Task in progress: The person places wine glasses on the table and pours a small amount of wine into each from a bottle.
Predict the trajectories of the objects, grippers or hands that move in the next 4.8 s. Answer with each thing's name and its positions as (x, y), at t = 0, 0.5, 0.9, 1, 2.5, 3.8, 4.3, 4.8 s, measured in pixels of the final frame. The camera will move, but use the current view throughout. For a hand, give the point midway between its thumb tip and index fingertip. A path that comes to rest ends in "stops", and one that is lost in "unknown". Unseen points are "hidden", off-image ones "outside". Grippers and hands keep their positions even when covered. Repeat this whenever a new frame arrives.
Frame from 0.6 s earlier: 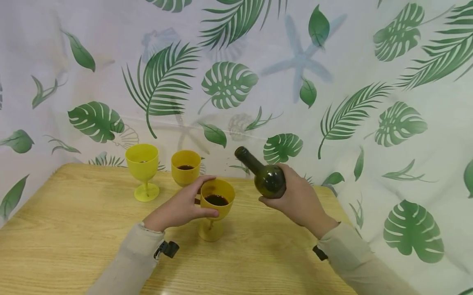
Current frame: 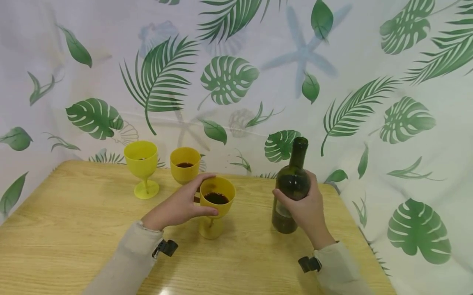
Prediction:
dark green wine bottle: (290, 190) (302, 196) (305, 198) (305, 198) (307, 198) (309, 198) (317, 197) (320, 197)
right hand: (289, 178) (301, 184) (304, 186) (304, 186) (309, 187) (316, 184) (324, 183) (326, 183)

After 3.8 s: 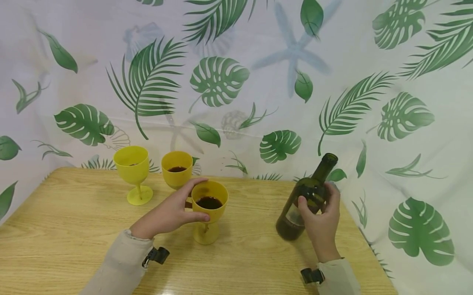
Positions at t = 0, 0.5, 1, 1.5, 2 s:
dark green wine bottle: (305, 200) (314, 199) stops
yellow plastic wine glass: (209, 211) (210, 210) (209, 211) (209, 211) (220, 205)
left hand: (219, 192) (219, 192) (219, 191) (218, 195) (229, 192)
right hand: (312, 185) (321, 184) stops

